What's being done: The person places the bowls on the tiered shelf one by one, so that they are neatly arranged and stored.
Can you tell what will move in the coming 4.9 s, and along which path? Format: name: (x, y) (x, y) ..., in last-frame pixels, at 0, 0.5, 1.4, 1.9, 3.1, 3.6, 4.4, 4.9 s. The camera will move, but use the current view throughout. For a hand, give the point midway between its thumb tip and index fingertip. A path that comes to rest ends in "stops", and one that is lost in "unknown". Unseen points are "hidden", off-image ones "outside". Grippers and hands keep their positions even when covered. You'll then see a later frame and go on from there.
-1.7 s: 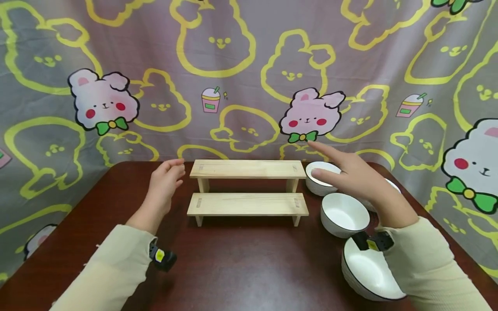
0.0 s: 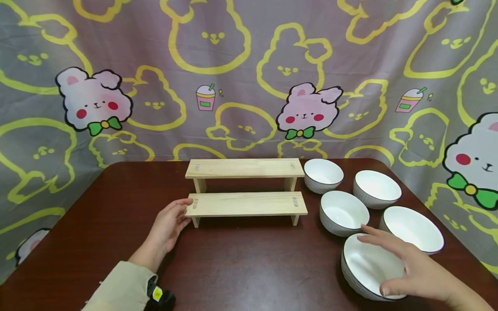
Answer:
white bowl with dark rim: (375, 267) (375, 267) (371, 265) (367, 263) (366, 220) (357, 197) (322, 170) (293, 163)
right hand: (368, 264) (366, 268) (361, 266) (359, 264) (360, 220) (350, 193) (315, 162) (287, 155)

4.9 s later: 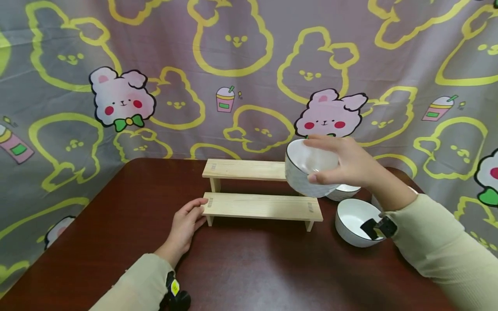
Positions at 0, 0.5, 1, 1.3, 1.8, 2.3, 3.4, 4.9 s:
white bowl with dark rim: (313, 168) (276, 162) (252, 155) (241, 154) (228, 154) (218, 155) stops
right hand: (305, 159) (269, 154) (244, 148) (232, 147) (219, 150) (208, 152) (216, 136) (298, 140)

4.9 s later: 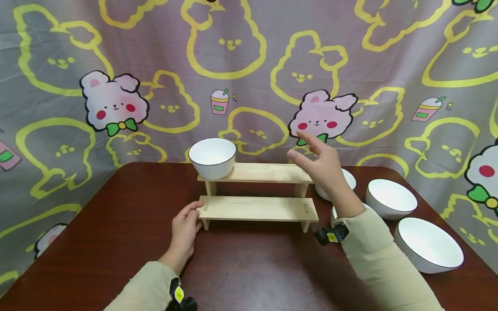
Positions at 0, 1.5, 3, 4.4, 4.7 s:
white bowl with dark rim: (341, 219) (341, 219) (353, 221) (350, 202) (349, 195)
right hand: (293, 142) (349, 198) (341, 214) (346, 192) (345, 187)

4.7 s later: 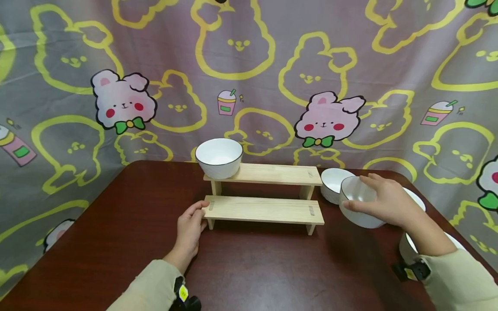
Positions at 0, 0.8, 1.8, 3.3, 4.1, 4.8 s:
white bowl with dark rim: (363, 202) (352, 182) (315, 164) (266, 158) stops
right hand: (352, 190) (341, 170) (304, 154) (254, 149) stops

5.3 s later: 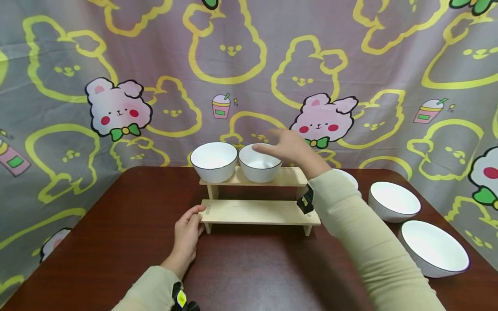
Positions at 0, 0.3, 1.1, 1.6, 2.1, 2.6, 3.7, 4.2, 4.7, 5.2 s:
white bowl with dark rim: (343, 181) (343, 181) (343, 181) (343, 181) (343, 181) (336, 187) (338, 189) (338, 183) (337, 174) (334, 163)
right hand: (261, 139) (273, 132) (323, 133) (339, 151) (339, 168) (335, 178) (338, 185) (339, 177) (338, 166) (333, 155)

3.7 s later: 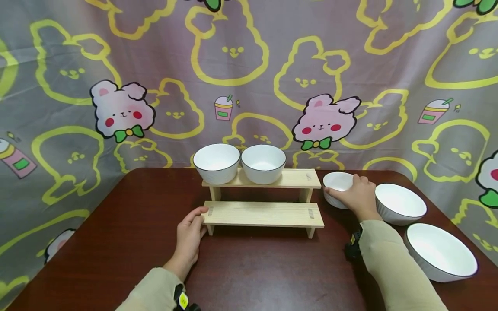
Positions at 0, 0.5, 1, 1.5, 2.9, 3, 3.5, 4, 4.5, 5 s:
white bowl with dark rim: (342, 190) (341, 184) (340, 175) (337, 164) (310, 168) stops
right hand: (342, 186) (342, 178) (341, 168) (336, 156) (313, 159) (312, 159) (310, 158) (309, 156) (314, 150) (329, 146)

